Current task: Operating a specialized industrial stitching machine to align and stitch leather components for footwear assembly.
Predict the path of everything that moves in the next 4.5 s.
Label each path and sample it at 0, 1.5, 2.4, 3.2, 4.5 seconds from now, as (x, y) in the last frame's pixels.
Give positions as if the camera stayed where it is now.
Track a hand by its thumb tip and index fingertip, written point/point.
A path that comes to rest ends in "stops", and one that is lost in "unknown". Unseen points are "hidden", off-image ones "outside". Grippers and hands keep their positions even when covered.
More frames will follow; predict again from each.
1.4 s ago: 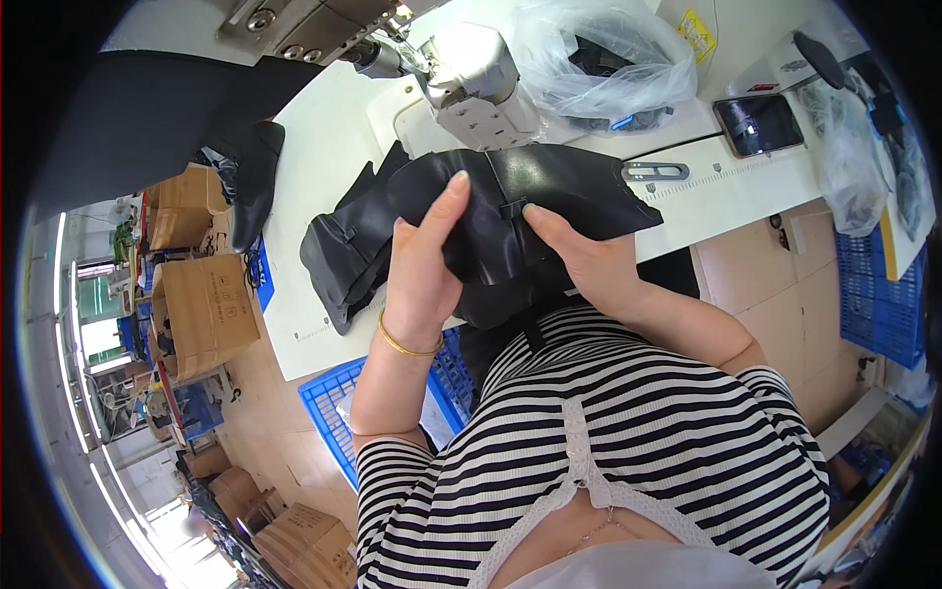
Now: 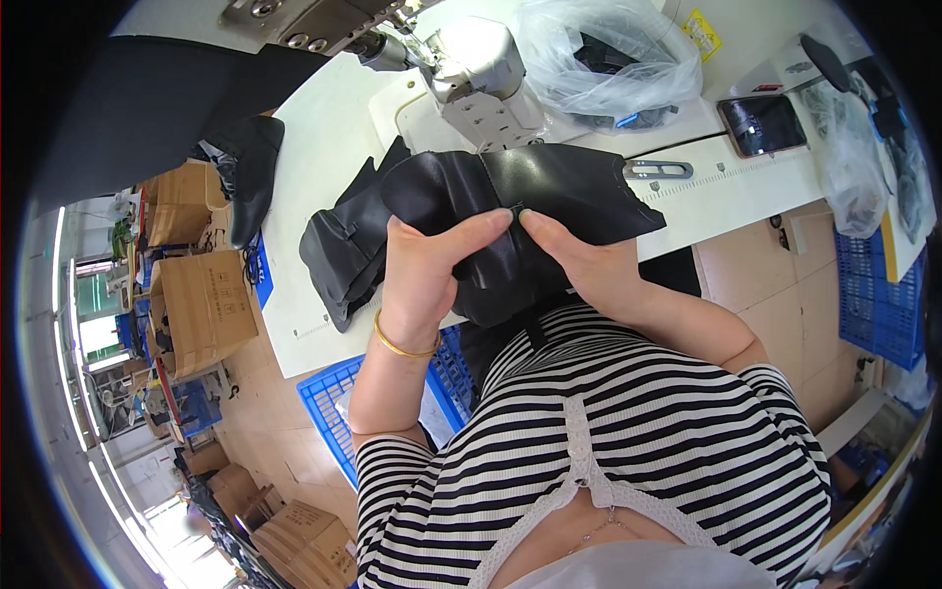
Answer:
black leather boot piece: (512, 206) (463, 85) (466, 85) (462, 79) (400, 200)
left hand: (491, 212)/(485, 179) (429, 87)/(423, 75) (420, 79)/(418, 66) (405, 76)/(413, 65) (335, 182)/(348, 188)
right hand: (528, 222)/(529, 199) (505, 30)/(506, 44) (504, 24)/(495, 36) (500, 23)/(496, 38) (483, 226)/(489, 215)

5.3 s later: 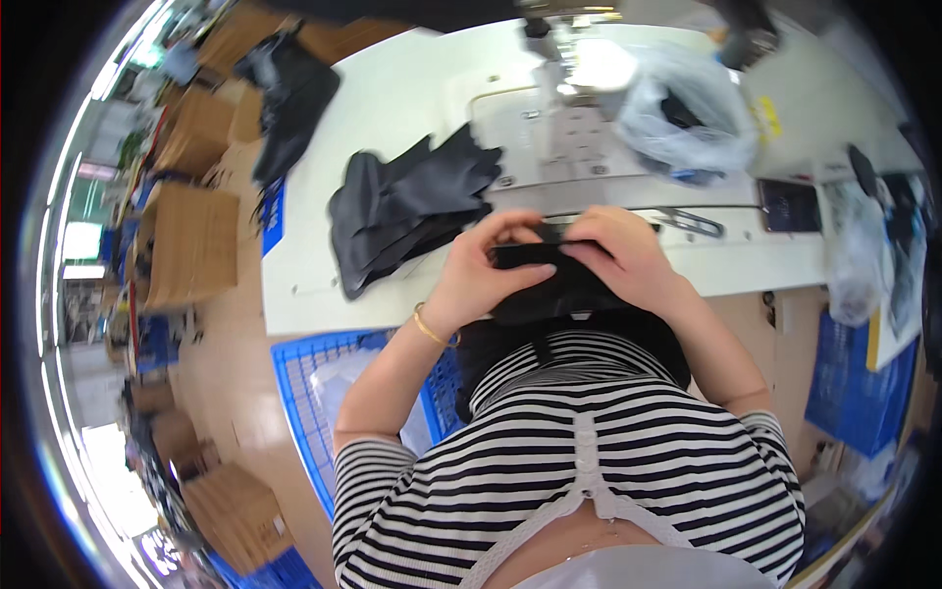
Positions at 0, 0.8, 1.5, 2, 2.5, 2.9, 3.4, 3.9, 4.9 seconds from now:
black leather boot piece: (556, 265) (558, 255) (544, 273) (542, 268) (561, 252) (567, 253) (565, 258) (567, 259) (575, 234)
small black loop tab: hidden hidden (552, 254) (573, 263) (584, 262) (592, 260) (591, 267) (586, 262) (593, 240)
left hand: (544, 266)/(539, 226) (543, 248)/(541, 236) (545, 260)/(544, 246) (561, 269)/(552, 237) (569, 267)/(560, 237) (581, 264)/(572, 233) (582, 272)/(573, 238) (552, 229)/(562, 221) (586, 244)/(574, 214)
right hand: (573, 253)/(576, 237) (703, 116)/(700, 112) (562, 246)/(569, 250) (593, 293)/(564, 282) (603, 268)/(604, 238) (602, 270)/(608, 240) (597, 279)/(605, 246) (603, 271)/(609, 245) (654, 231)/(644, 222)

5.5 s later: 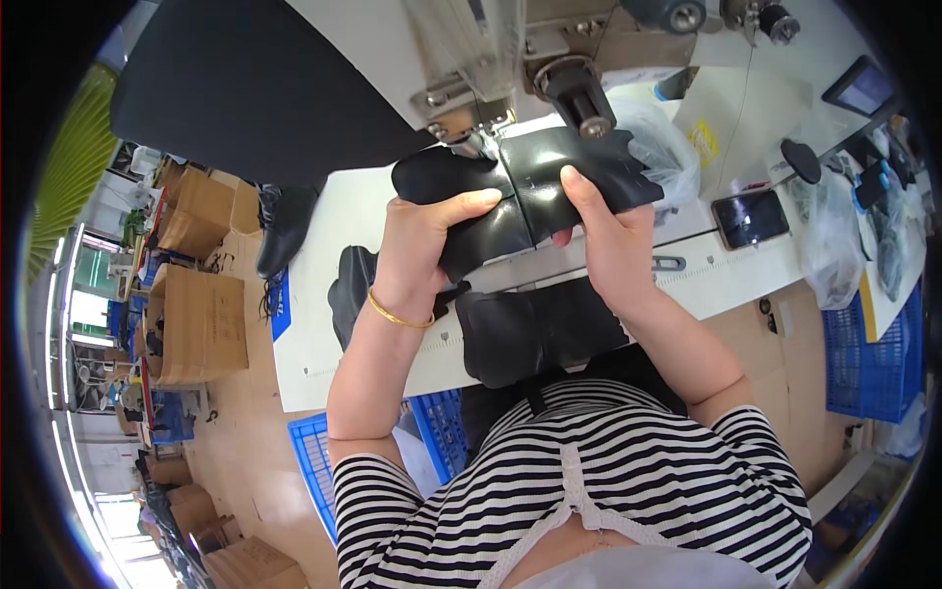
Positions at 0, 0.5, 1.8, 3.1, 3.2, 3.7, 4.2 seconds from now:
black leather boot piece: (518, 191) (512, 174) (514, 172) (526, 259) (529, 263) (538, 275) (533, 276)
small black loop tab: (502, 193) hidden hidden (515, 261) (516, 265) (539, 282) (535, 283)
left hand: (491, 197)/(485, 186) (479, 164)/(483, 154) (483, 163)/(481, 156) (504, 275)/(499, 244) (509, 280)/(503, 252) (530, 291)/(522, 259) (528, 292)/(518, 261)
right hand: (574, 171)/(562, 176) (561, 137)/(548, 158) (559, 138)/(547, 157) (553, 258)/(549, 239) (550, 269)/(547, 251) (546, 293)/(545, 281) (550, 289)/(547, 271)

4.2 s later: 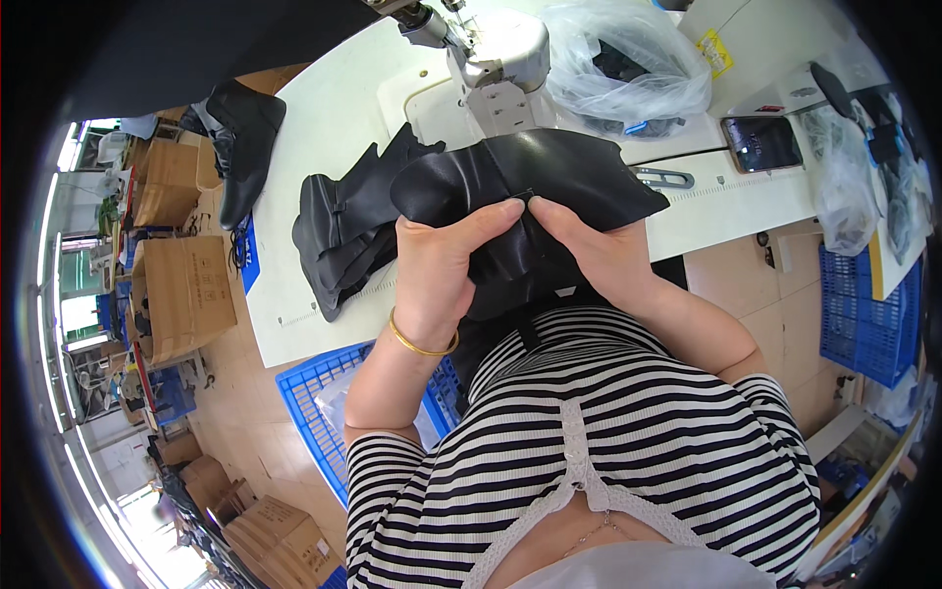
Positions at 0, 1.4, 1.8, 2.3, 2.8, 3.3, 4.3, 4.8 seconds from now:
black leather boot piece: (520, 188) (523, 190) (522, 187) (520, 188) (519, 189) (490, 122) (487, 64) (487, 66)
small black loop tab: (523, 197) (528, 200) (528, 196) (523, 198) (523, 198) (483, 129) hidden hidden
right hand: (541, 204)/(537, 182) (543, 211)/(538, 187) (545, 205)/(540, 178) (541, 209)/(536, 186) (537, 207)/(534, 187) (571, 90)/(563, 107) (555, 20)/(545, 27) (555, 19)/(543, 26)

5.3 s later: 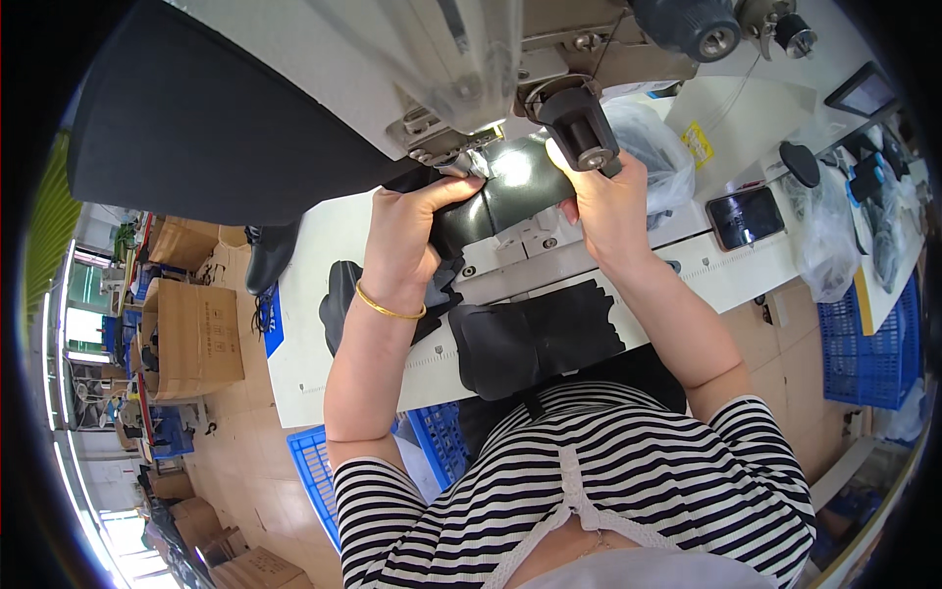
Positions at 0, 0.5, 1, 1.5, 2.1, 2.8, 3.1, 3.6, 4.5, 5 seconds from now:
black leather boot piece: (497, 188) (495, 186) (497, 184) (456, 267) (398, 284) stops
black leather boot piece: (533, 339) (533, 339) (533, 339) (533, 339) (533, 339) (538, 333) (538, 338) (534, 338) (525, 356) (540, 327)
small black loop tab: hidden hidden hidden (451, 272) (394, 290) stops
small black loop tab: hidden hidden hidden hidden hidden hidden hidden (550, 330) (524, 360) (538, 340)
left hand: (471, 180)/(467, 164) (459, 181)/(462, 167) (445, 171)/(453, 156) (399, 257)/(405, 243) (336, 294)/(324, 296) (509, 342)/(461, 323) (513, 342)/(467, 323) (496, 328)/(496, 326) (515, 355)/(501, 328) (527, 344)/(513, 320)
right hand: (555, 141)/(548, 146) (550, 134)/(540, 142) (555, 138)/(544, 144) (529, 253)/(533, 271) (543, 268)/(541, 252) (617, 148)/(618, 141) (624, 168)/(627, 163) (564, 326)/(556, 323) (556, 385)/(537, 384) (557, 351)/(555, 321)

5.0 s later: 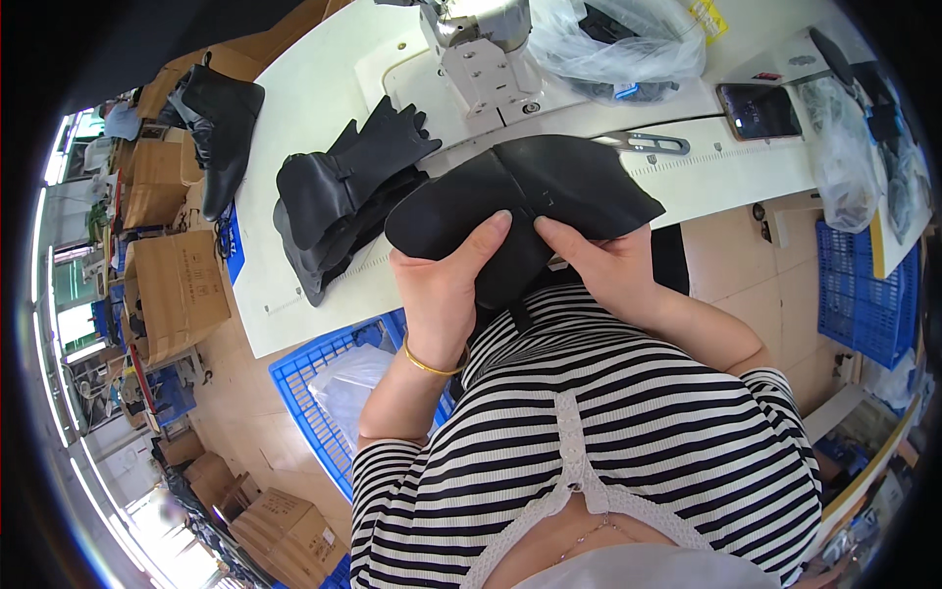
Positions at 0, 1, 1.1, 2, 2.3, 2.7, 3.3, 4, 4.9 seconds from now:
black leather boot piece: (521, 199) (532, 203) (532, 205) (534, 201) (534, 203) (537, 200) (536, 206) (496, 112) (465, 25)
small black loop tab: (520, 215) (529, 214) (532, 217) (534, 211) (536, 213) (526, 212) (534, 218) (481, 119) hidden
left hand: (504, 219)/(485, 190) (521, 224)/(499, 193) (522, 226)/(502, 196) (524, 214)/(504, 188) (525, 215)/(507, 191) (498, 198)/(491, 179) (525, 221)/(508, 189) (466, 124)/(448, 93) (425, 27)/(423, 16)
right hand: (544, 230)/(540, 190) (544, 219)/(543, 194) (545, 221)/(543, 193) (547, 224)/(544, 194) (548, 226)/(545, 196) (549, 220)/(547, 188) (547, 230)/(544, 203) (570, 89)/(557, 80) outside

